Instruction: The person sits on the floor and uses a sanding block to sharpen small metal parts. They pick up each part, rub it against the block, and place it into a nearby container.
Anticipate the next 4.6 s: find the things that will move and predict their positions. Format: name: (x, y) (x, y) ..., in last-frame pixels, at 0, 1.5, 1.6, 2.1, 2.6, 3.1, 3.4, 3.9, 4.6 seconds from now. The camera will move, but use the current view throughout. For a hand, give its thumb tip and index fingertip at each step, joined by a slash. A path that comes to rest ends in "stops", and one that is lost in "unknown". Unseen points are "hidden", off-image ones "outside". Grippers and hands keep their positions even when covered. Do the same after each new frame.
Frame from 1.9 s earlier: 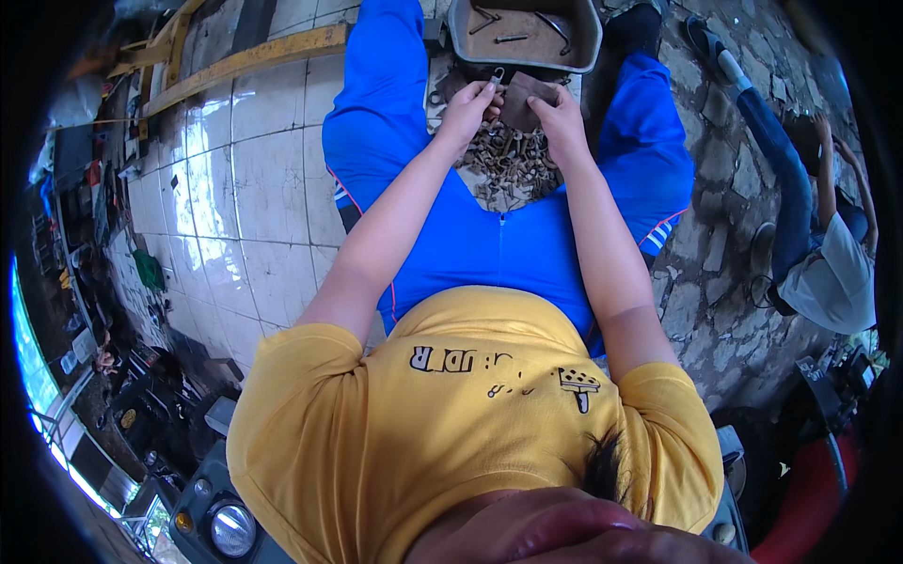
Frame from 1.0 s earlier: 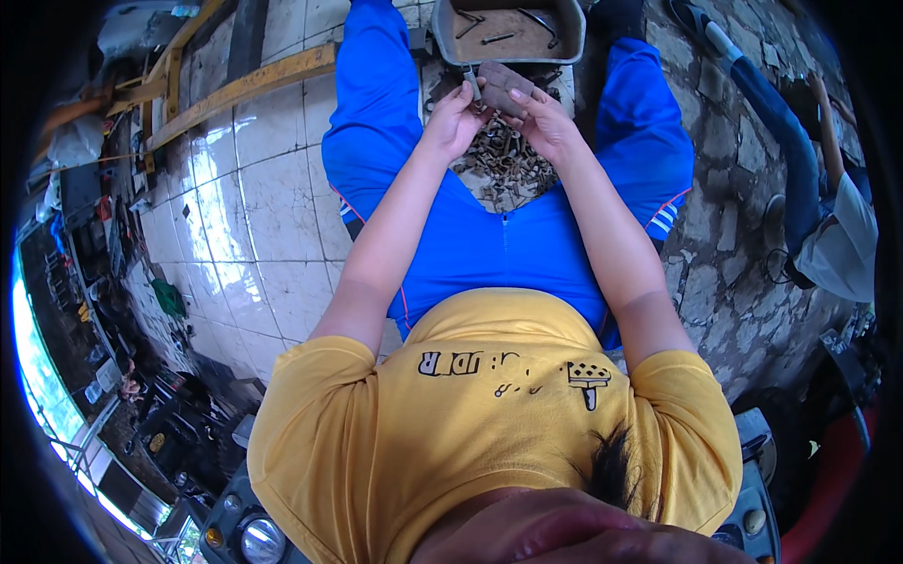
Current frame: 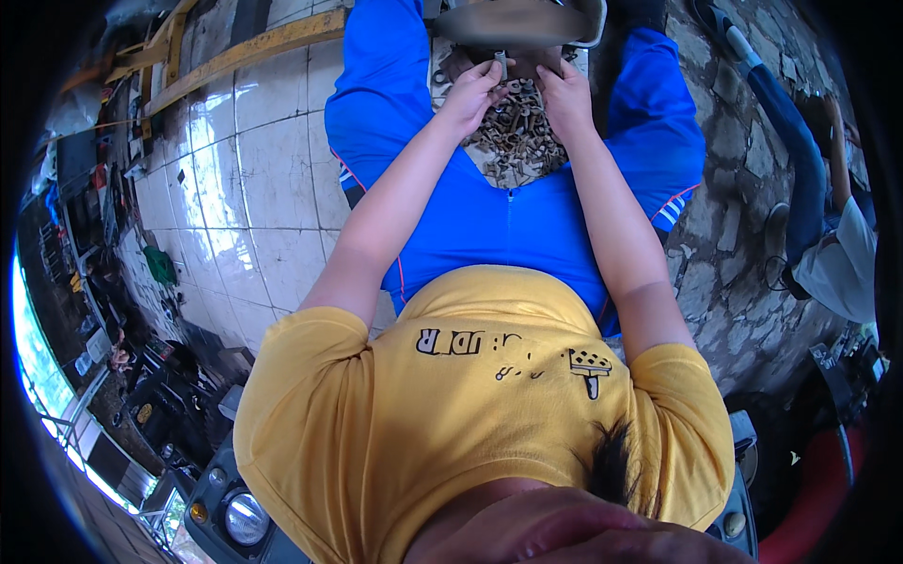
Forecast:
brown folded sandpaper: (533, 61) (517, 80) (524, 68) (522, 69) (516, 81) (523, 73) (521, 68) (517, 78) (543, 66)
left hand: (497, 63)/(510, 63) (510, 77)/(500, 61) (509, 79)/(499, 63) (508, 76)/(497, 62) (507, 76)/(497, 62) (508, 75)/(498, 61) (508, 76)/(499, 63) (508, 76)/(498, 64) (487, 58)/(499, 60)
right hand: (533, 65)/(530, 51) (524, 82)/(512, 71) (528, 78)/(516, 67) (530, 78)/(516, 65) (526, 86)/(513, 74) (528, 81)/(516, 66) (527, 78)/(513, 65) (526, 82)/(513, 68) (553, 69)/(545, 57)

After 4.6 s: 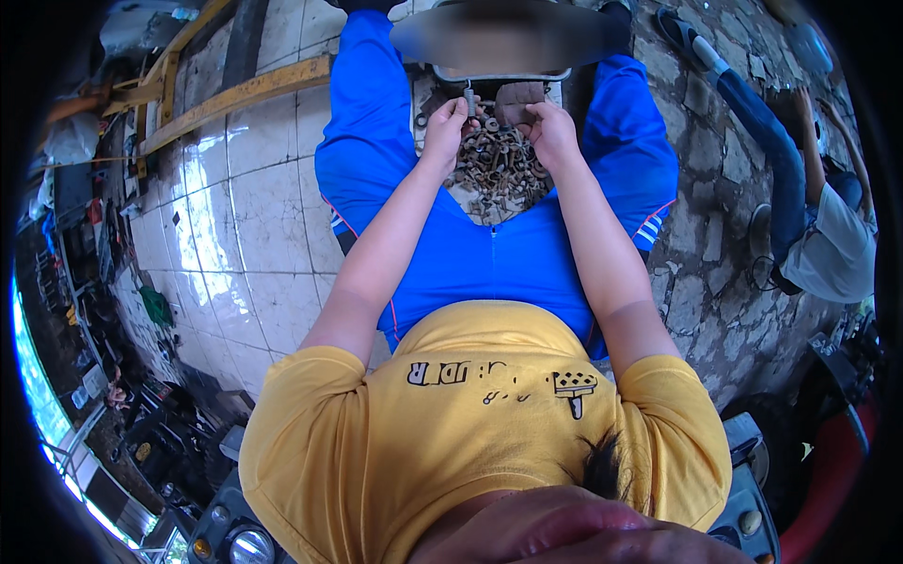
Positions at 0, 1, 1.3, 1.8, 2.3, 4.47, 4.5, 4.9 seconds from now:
brown folded sandpaper: (518, 103) (498, 113) (497, 112) (494, 121) (503, 111) stops
left hand: (465, 99)/(477, 100) (481, 113)/(475, 102) (478, 114)/(472, 103) (479, 112)/(474, 102) (479, 112)/(474, 102) (471, 107)/(469, 100) (471, 108)/(470, 101) (466, 100)/(475, 96)
right hand: (528, 105)/(520, 93) (508, 104)/(499, 95) (508, 107)/(496, 100) (508, 111)/(496, 107) (513, 105)/(500, 100) (524, 104)/(510, 95) stops

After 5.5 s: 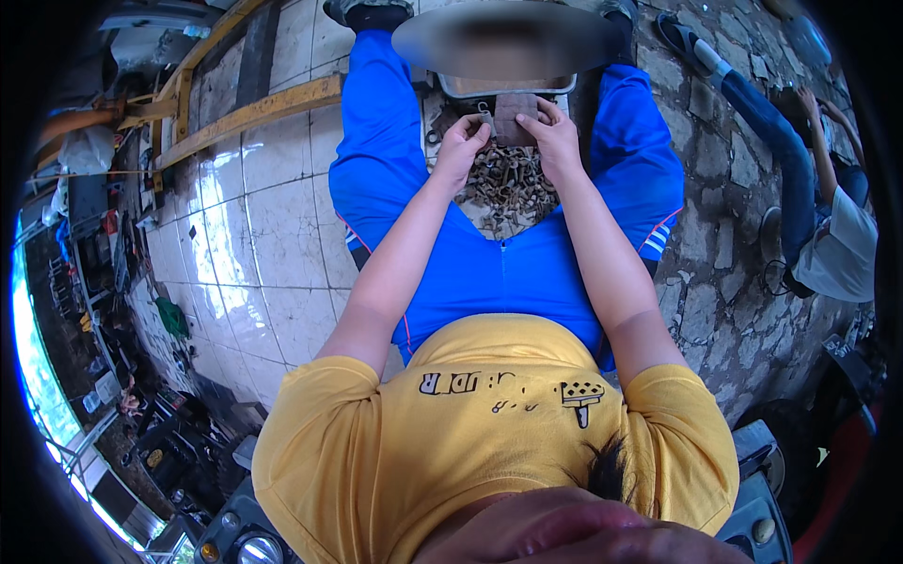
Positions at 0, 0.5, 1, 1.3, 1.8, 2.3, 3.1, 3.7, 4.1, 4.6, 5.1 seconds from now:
brown folded sandpaper: (515, 120) (515, 123) (511, 131) (504, 117) (507, 124) (506, 138) (500, 140) (504, 135) (510, 123) (504, 138) (504, 136)
left hand: (488, 124)/(490, 118) (487, 124)/(482, 116) (480, 121)/(483, 117) (468, 116)/(475, 113) (482, 123)/(477, 115) (491, 131)/(482, 122) stops
right hand: (518, 115)/(526, 96) (524, 109)/(517, 109) (517, 116)/(517, 104) (518, 116)/(513, 102) (515, 119)/(508, 112) (505, 132)/(496, 126) stops

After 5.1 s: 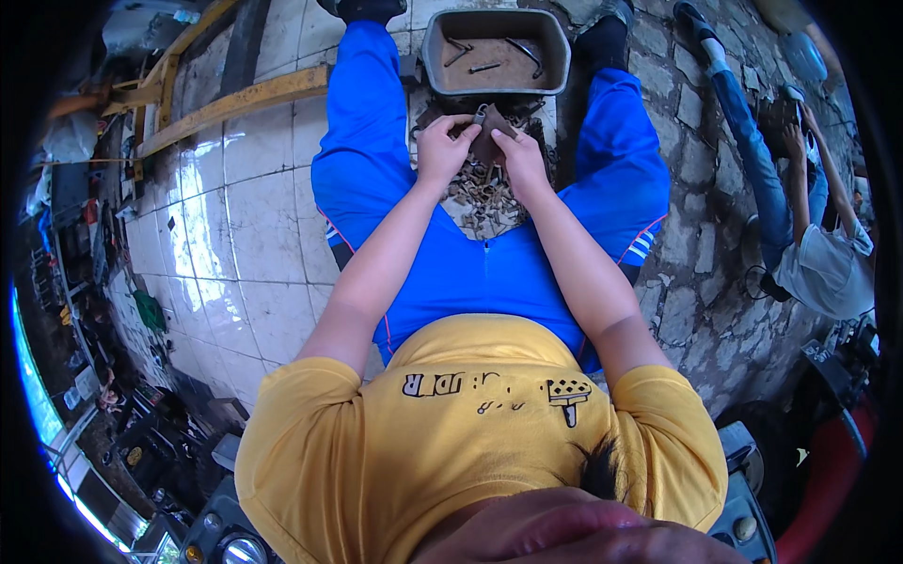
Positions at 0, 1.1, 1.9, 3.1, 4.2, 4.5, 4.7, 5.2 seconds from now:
right hand: (494, 131)/(483, 126) (500, 121)/(504, 119) (497, 122)/(485, 116) (508, 116)/(490, 118) (502, 122)/(485, 124) (505, 120)/(487, 121) (503, 122)/(487, 122) (498, 122)/(482, 124)

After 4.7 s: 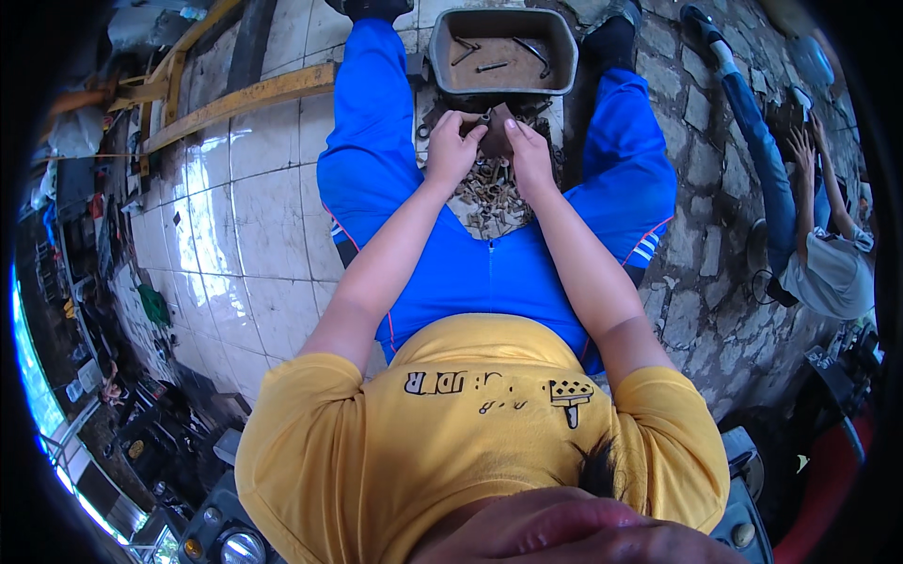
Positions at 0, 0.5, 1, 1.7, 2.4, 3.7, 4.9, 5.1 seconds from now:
brown folded sandpaper: (497, 131) (498, 127) (492, 136) (496, 132) (510, 129) (502, 142) (506, 149) (511, 143)
right hand: (509, 120)/(493, 120) (505, 121)/(489, 123) (506, 119)/(491, 121) (507, 119)/(491, 120) (523, 112)/(513, 111) (499, 127)/(497, 124) (503, 129)/(503, 123) (510, 123)/(510, 118)

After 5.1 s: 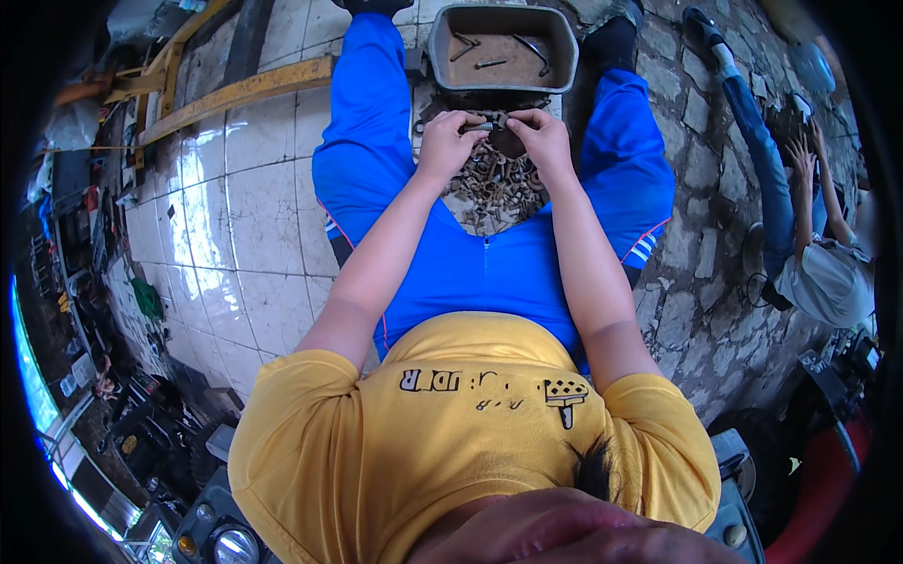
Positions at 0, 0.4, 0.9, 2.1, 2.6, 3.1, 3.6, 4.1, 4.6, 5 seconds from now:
brown folded sandpaper: (508, 141) (506, 142) (497, 148) (496, 148) (505, 136) (495, 147) (516, 121) (508, 117) (500, 117) (485, 136)
small looped metal part: (484, 127) (486, 127) (482, 128) (482, 128) (484, 124) (483, 126) (466, 101) (452, 112) (467, 117) (477, 121)
left hand: (484, 135)/(478, 121) (484, 136)/(479, 122) (483, 135)/(479, 121) (484, 137)/(478, 122) (486, 134)/(478, 121) (484, 133)/(477, 120) (453, 100)/(460, 106) (463, 114)/(461, 108) (473, 125)/(473, 106) (475, 133)/(480, 112)
right hand: (507, 121)/(508, 115) (504, 122)/(504, 117) (499, 127)/(499, 123) (497, 127)/(499, 123) (501, 122)/(502, 118) (499, 124)/(499, 120) (537, 107)/(529, 105) (507, 114)/(513, 97) (500, 114)/(500, 109) (490, 124)/(496, 120)

